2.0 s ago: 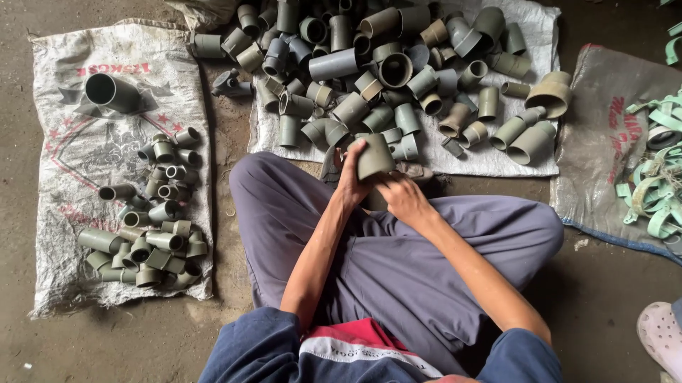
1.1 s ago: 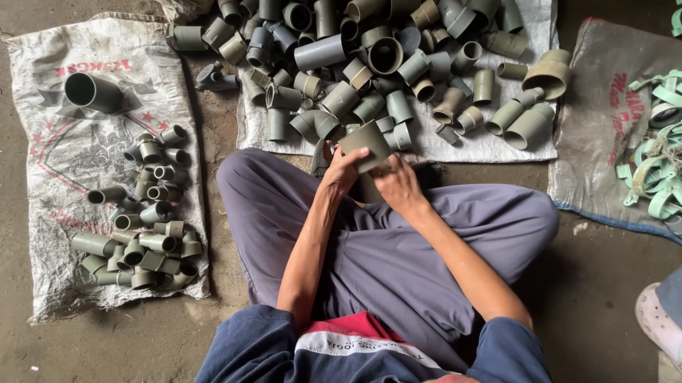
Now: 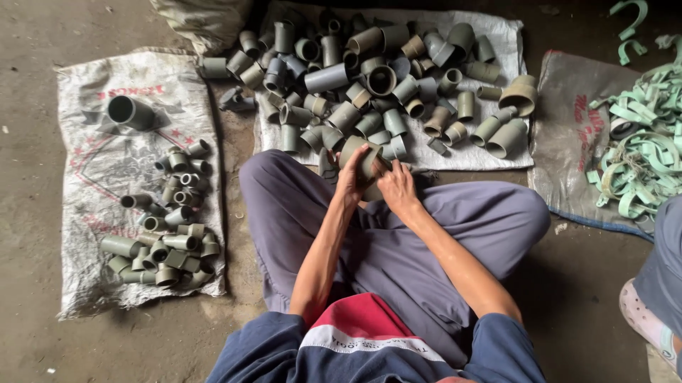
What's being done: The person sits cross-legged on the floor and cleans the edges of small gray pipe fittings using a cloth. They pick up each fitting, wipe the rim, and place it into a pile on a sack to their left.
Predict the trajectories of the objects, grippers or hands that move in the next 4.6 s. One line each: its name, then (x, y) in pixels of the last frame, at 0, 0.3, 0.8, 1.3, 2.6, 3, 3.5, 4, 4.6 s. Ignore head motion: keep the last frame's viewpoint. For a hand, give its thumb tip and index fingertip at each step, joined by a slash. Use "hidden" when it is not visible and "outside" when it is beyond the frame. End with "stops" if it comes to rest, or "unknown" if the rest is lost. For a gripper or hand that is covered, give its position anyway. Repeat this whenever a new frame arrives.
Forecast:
large gray-green pipe reducer: (360, 157) (358, 152) (373, 146) (338, 127) (112, 100) (109, 92) stops
gray-brown cloth: (373, 187) (367, 188) (398, 158) (368, 137) hidden hidden (415, 150) stops
left hand: (369, 141)/(355, 154) (360, 139)/(358, 141) (390, 122)/(370, 145) (348, 106)/(326, 133) (129, 89)/(85, 102) (122, 76)/(77, 113) (249, 205)/(252, 221) (264, 210)/(258, 219) (370, 161)/(369, 143)
right hand: (389, 181)/(386, 184) (376, 182)/(369, 182) (396, 151)/(402, 160) (377, 135)/(360, 130) unknown

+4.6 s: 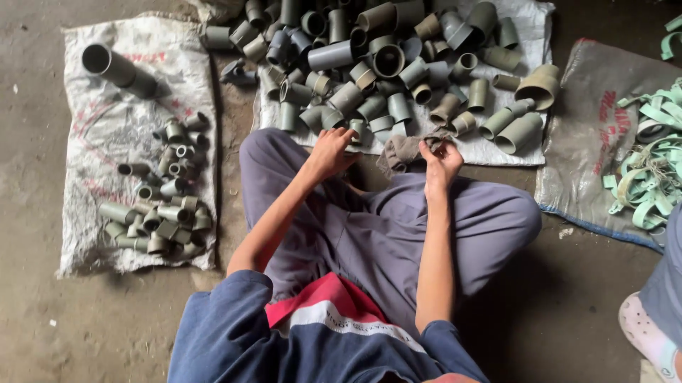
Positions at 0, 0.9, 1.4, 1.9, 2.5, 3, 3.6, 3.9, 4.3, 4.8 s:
gray-brown cloth: (405, 152) (401, 148) (403, 145) (406, 138) (416, 124) (416, 125) (417, 126) (418, 124) (418, 127) (410, 141)
large gray-green pipe reducer: (483, 17) (483, 17) (483, 17) (483, 17) (483, 17) (483, 17) (483, 17) (484, 18) (511, 1) (473, 36)
left hand: (357, 156)/(356, 137) (388, 82)/(410, 40) (396, 67)/(388, 31) (429, 49)/(419, 43) (487, 49)/(496, 16) (494, 49)/(488, 33) (520, 67)/(539, 47) (498, 41)/(502, 11) (517, 11)/outside (491, 11)/outside
right hand: (417, 140)/(430, 139) (418, 133)/(421, 141) (418, 125)/(421, 137) (416, 122)/(419, 133) (418, 109)/(423, 124) (419, 109)/(419, 121) (419, 111)/(420, 121) (420, 111)/(422, 125) (422, 113)/(422, 123) (429, 114)/(426, 122)

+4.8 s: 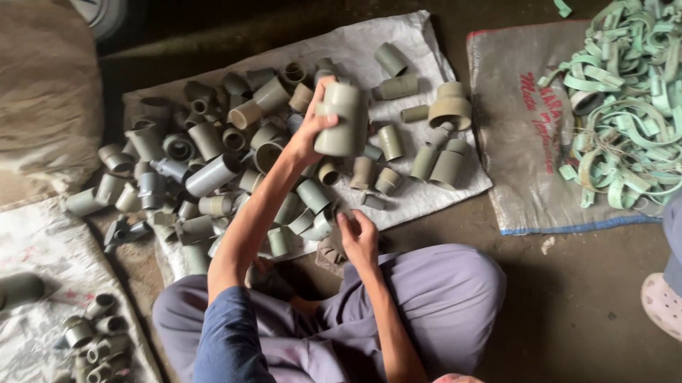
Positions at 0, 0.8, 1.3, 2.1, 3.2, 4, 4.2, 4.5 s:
gray-brown cloth: (332, 251) (316, 287) (330, 280) (339, 271) (301, 331) (293, 322) (302, 311) (303, 306)
large gray-green pipe reducer: (339, 132) (278, 269) (300, 264) (258, 283) (261, 255) (262, 276) (268, 274) (277, 281)
gray-beige pipe reducer: (342, 99) (308, 260) (328, 259) (341, 231) hidden (333, 236) stops
left hand: (337, 119)/(339, 87) (299, 286)/(260, 245) (317, 292)/(286, 252) (289, 288)/(237, 269) (256, 259)/(259, 243) (268, 272)/(276, 272) (276, 282)/(279, 289) (276, 303)/(271, 303)
right hand: (339, 214)/(343, 218) (313, 251)/(316, 227) (321, 245)/(323, 243) (367, 223)/(370, 227) (292, 294)/(301, 287) (288, 283)/(280, 288) (298, 273)/(288, 276) (295, 269)/(294, 269)

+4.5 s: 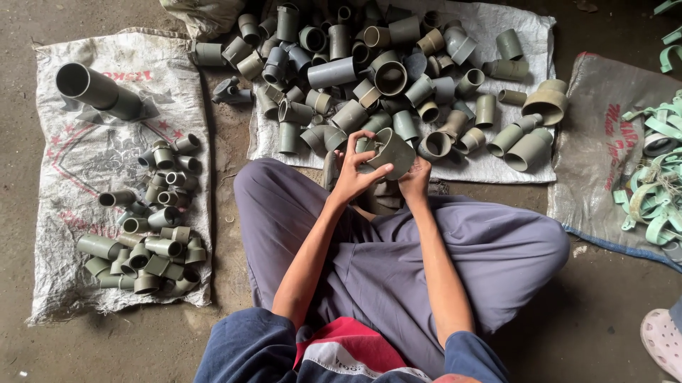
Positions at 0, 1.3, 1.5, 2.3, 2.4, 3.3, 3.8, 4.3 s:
gray-brown cloth: (384, 194) (371, 191) (372, 188) (371, 191) (372, 192) (369, 185) (371, 189) (395, 171)
large gray-green pipe reducer: (388, 153) (368, 145) (365, 139) (374, 145) (378, 148) (368, 141) (383, 143) (354, 132)
left hand: (389, 163)/(377, 167) (377, 136)/(355, 117) (365, 132)/(349, 117) (368, 137)/(356, 124) (368, 138)/(359, 129) (377, 139)/(359, 136) (378, 136)/(368, 126) (344, 125)/(334, 121)
right hand: (390, 161)/(393, 158) (369, 174)/(361, 165) (379, 163)/(370, 154) (372, 172)/(367, 160) (376, 172)/(372, 159) (377, 169)/(368, 160) (380, 166)/(374, 155) (407, 150)/(406, 148)

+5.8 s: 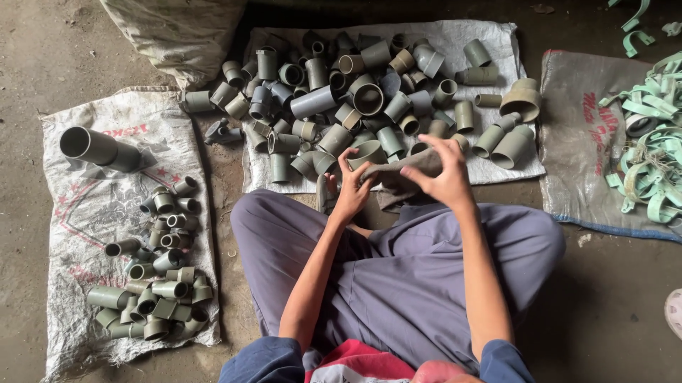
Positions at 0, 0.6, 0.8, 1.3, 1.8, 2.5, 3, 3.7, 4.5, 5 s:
gray-brown cloth: (403, 174) (386, 180) (387, 188) (378, 188) (383, 190) (371, 196) (371, 180) (371, 177) (370, 172) (367, 177)
large gray-green pipe reducer: (368, 159) (359, 157) (360, 161) (366, 164) (368, 172) (362, 170) (363, 168) (360, 170) (356, 170) (352, 174)
left hand: (375, 175)/(376, 172) (363, 166)/(355, 166) (369, 165)/(356, 164) (354, 177)/(354, 150) (380, 183)/(364, 161) (371, 179)/(357, 161) (359, 164)/(352, 155) (356, 166)/(353, 162) (358, 162)/(358, 159) (355, 155)/(356, 154)
right hand: (405, 168)/(423, 136) (395, 169)/(398, 163) (385, 178)/(385, 167) (371, 166)/(382, 163) (383, 172)/(388, 158) (370, 155)/(375, 148) (379, 157)/(374, 165) (378, 154)/(381, 151) (370, 161)/(376, 154) (375, 149)/(361, 147)

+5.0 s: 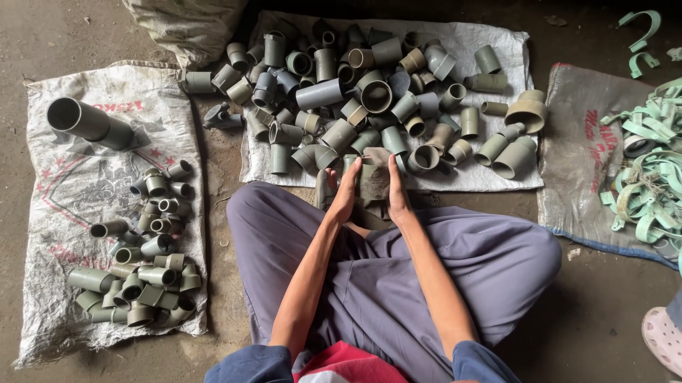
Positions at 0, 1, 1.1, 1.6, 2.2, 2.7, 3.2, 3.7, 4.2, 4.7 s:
gray-brown cloth: (375, 177) (379, 176) (374, 182) (378, 185) (383, 192) (385, 186) (383, 188) (384, 177) (392, 162) (388, 164)
large gray-green pipe reducer: (359, 172) (369, 178) (367, 177) (368, 173) (373, 174) (373, 172) (371, 173) (371, 168) (374, 170) (368, 169)
left hand: (364, 153)/(364, 152) (363, 159)/(356, 161) (357, 160)/(359, 161) (371, 169)/(356, 158) (354, 164)/(357, 154) (369, 168)/(363, 155) (369, 173)/(356, 160) (364, 165)/(354, 146) (361, 170)/(364, 160) (370, 174)/(356, 160)
right hand: (387, 149)/(370, 146) (391, 157)/(383, 148) (386, 157)/(381, 151) (388, 160)/(386, 159) (390, 153)/(386, 148) (395, 158)/(404, 154) (395, 159)/(397, 155) (396, 159)/(392, 148) (398, 160)/(402, 148) (388, 162)/(388, 162)

